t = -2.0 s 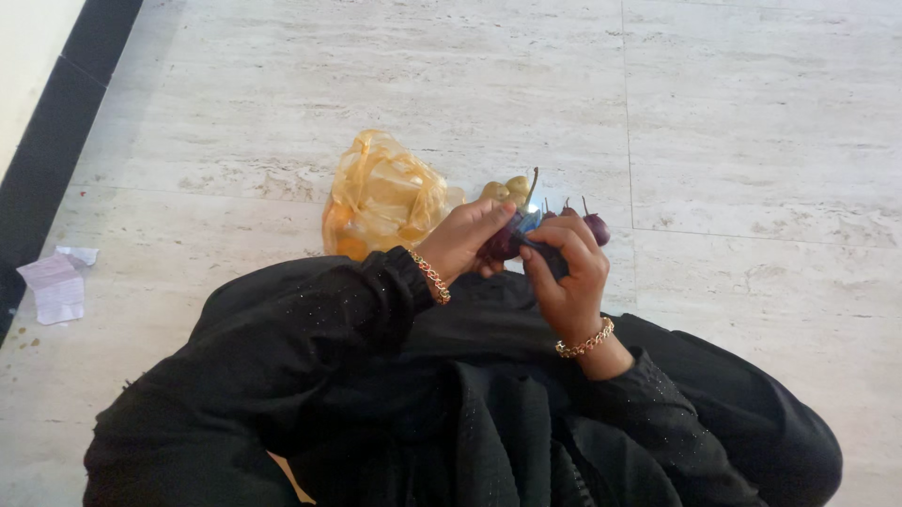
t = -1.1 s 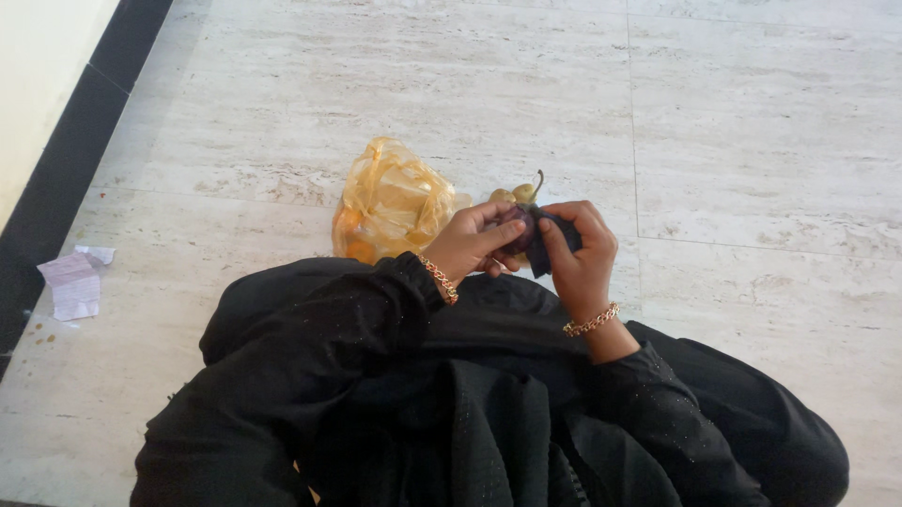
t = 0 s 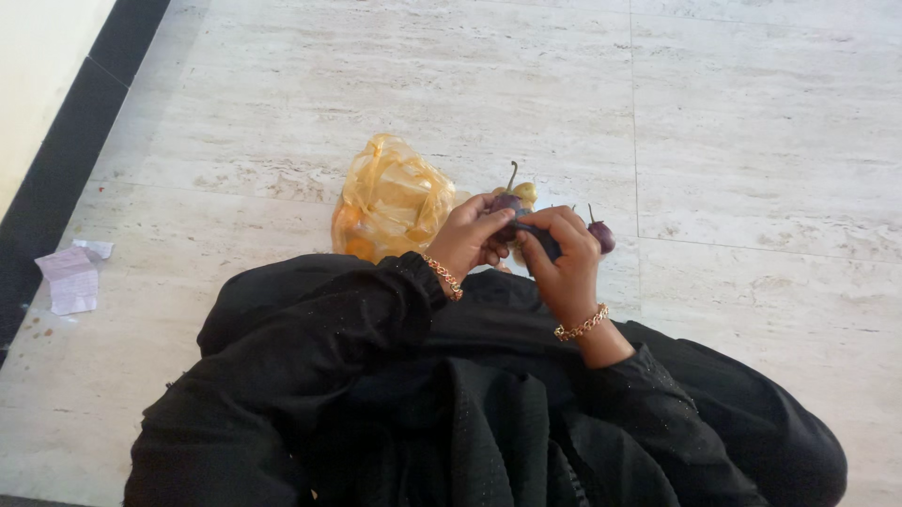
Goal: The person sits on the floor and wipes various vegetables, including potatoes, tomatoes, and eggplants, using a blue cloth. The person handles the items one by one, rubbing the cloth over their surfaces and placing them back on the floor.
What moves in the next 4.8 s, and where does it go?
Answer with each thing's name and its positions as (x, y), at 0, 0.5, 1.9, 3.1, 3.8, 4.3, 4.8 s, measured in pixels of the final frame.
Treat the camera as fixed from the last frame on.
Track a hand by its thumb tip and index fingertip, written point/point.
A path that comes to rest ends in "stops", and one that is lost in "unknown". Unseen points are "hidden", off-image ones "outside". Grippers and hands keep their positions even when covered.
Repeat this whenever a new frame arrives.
small purple eggplant with long stem: (506, 215) (504, 209) (520, 233) (524, 229) (523, 226) (522, 228) (518, 221)
dark blue cloth: (538, 239) (536, 242) (552, 236) (556, 234) (554, 237) (555, 235) (546, 243)
left hand: (505, 210)/(512, 204) (499, 203)/(510, 202) (514, 227)/(524, 215) (521, 225)/(526, 209) (526, 227)/(527, 207) (523, 228)/(528, 213) (516, 222)/(525, 206)
right hand: (523, 232)/(526, 223) (521, 234)/(524, 225) (545, 217)/(547, 210) (553, 214)/(555, 206) (551, 218)/(553, 212) (551, 216)/(553, 209) (546, 220)/(549, 215)

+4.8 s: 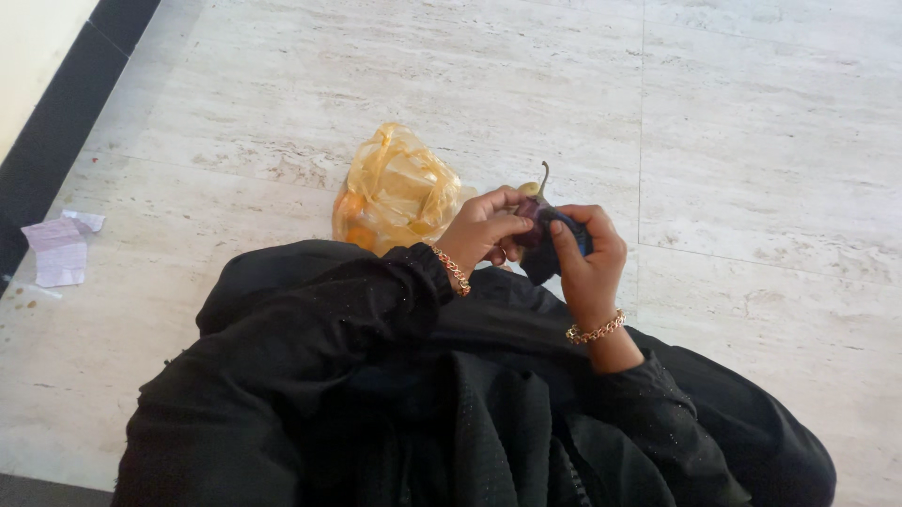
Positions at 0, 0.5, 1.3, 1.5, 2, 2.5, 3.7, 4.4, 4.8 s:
small purple eggplant with long stem: (530, 220) (522, 207) (538, 223) (529, 209) (555, 228) (570, 202) (597, 232) stops
dark blue cloth: (554, 244) (548, 244) (566, 235) (550, 243) (536, 279) (477, 319) (480, 310) (476, 309) (495, 284)
yellow plastic bag: (395, 190) (395, 190) (395, 190) (395, 190) (395, 190) (395, 190) (414, 199) (403, 200) (398, 205)
left hand: (524, 221)/(533, 205) (525, 215)/(524, 191) (541, 238)/(546, 217) (535, 225)/(539, 195) (546, 261)/(564, 210) (561, 219)/(578, 195) (421, 253)/(413, 251) (391, 229)/(389, 224) (390, 246)/(391, 233)
right hand: (555, 221)/(559, 216) (543, 229)/(546, 222) (569, 214)/(568, 210) (558, 224)/(557, 216) (552, 227)/(533, 221) (483, 320)/(485, 313) (482, 320)/(484, 301) (480, 321)/(479, 302) (495, 292)/(495, 279)

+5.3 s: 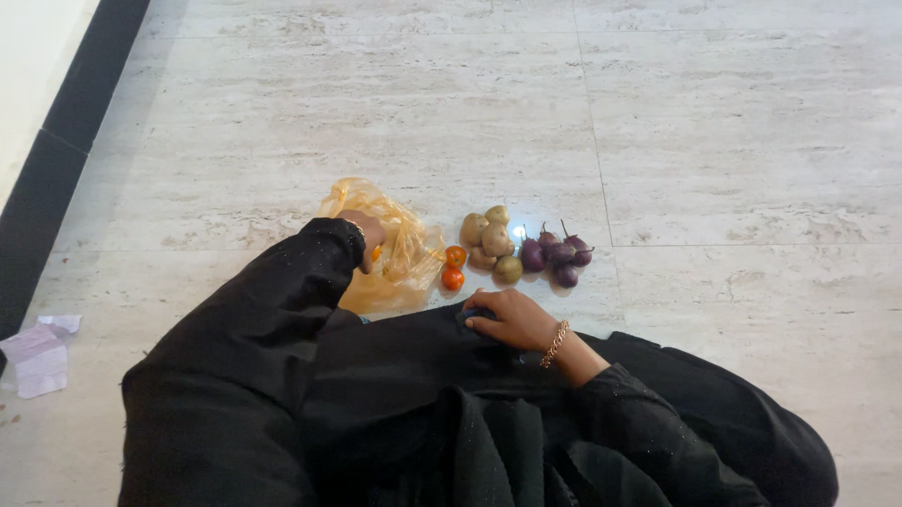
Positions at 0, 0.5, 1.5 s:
dark blue cloth: (469, 317) (485, 273) (527, 260)
orange-red tomato: (375, 253) (429, 248) (503, 257)
left hand: (362, 273)/(374, 245) (436, 274)/(432, 242) (504, 264)/(507, 240)
right hand: (469, 324)/(469, 311) (479, 267)/(479, 253) (533, 232)/(523, 227)

